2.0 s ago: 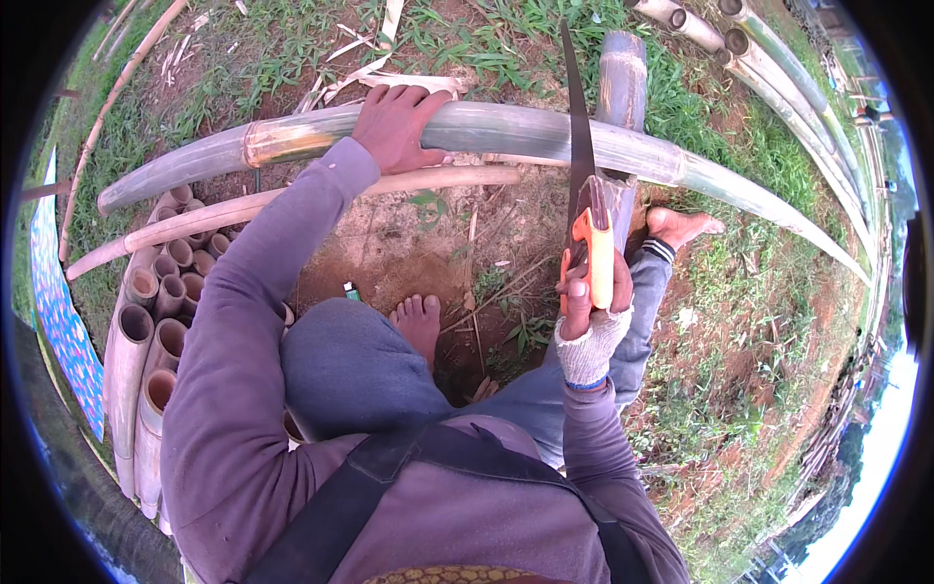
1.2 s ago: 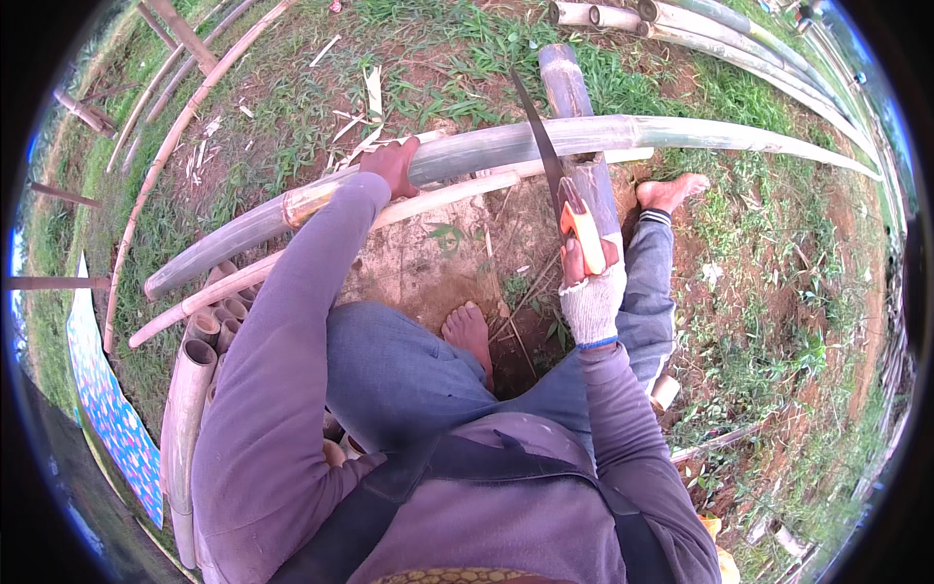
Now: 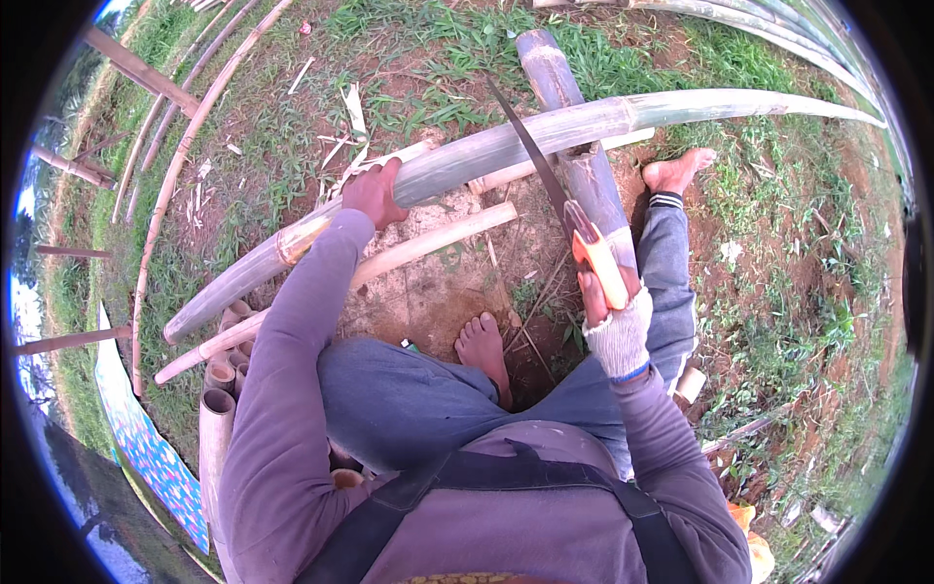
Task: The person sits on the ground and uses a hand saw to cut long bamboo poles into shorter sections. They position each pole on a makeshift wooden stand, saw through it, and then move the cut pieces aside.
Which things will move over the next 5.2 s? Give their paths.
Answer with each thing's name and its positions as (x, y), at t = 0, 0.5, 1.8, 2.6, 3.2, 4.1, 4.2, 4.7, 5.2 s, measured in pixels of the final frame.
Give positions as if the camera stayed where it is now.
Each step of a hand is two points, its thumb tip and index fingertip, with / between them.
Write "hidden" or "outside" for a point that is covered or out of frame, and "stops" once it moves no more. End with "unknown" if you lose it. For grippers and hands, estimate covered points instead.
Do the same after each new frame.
hand saw with orange handle: (562, 201) (543, 142) (580, 255) (541, 144) (528, 128) stops
long green bamboo pole: (511, 143) (515, 143) (515, 144) (535, 143) (540, 135) stops
right hand: (583, 279)/(591, 273) (566, 210)/(577, 200) (598, 340)/(605, 332) (558, 197)/(571, 196) (542, 190)/(557, 175) stops

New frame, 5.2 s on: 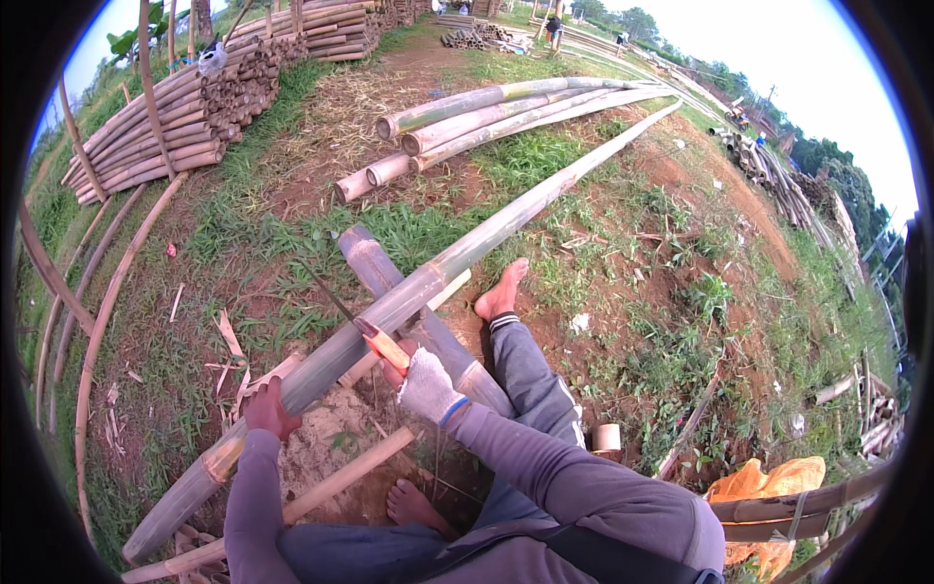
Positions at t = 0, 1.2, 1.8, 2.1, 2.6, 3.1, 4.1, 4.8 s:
hand saw with orange handle: (359, 324) (361, 326) (361, 326) (361, 325) (363, 326) (361, 327) (415, 373) (373, 336)
long green bamboo pole: (379, 317) (382, 317) (381, 317) (381, 317) (381, 316) (380, 317) (360, 345) (359, 338)
right hand: (385, 364)/(394, 355) (382, 364)/(393, 362) (383, 365)/(395, 364) (382, 367)/(395, 365) (383, 367)/(393, 359) (381, 366)/(393, 360) (463, 418)/(470, 411) (421, 377)/(421, 367)

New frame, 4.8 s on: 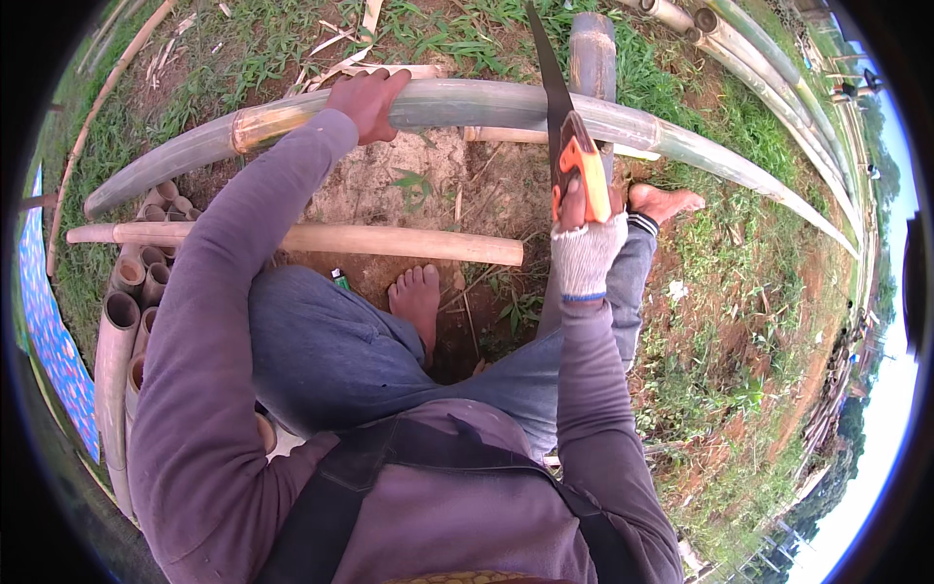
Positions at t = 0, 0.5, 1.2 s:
hand saw with orange handle: (563, 124) (563, 202) (569, 113)
right hand: (572, 208)/(581, 200) (563, 283)/(567, 284) (568, 182)/(577, 180)

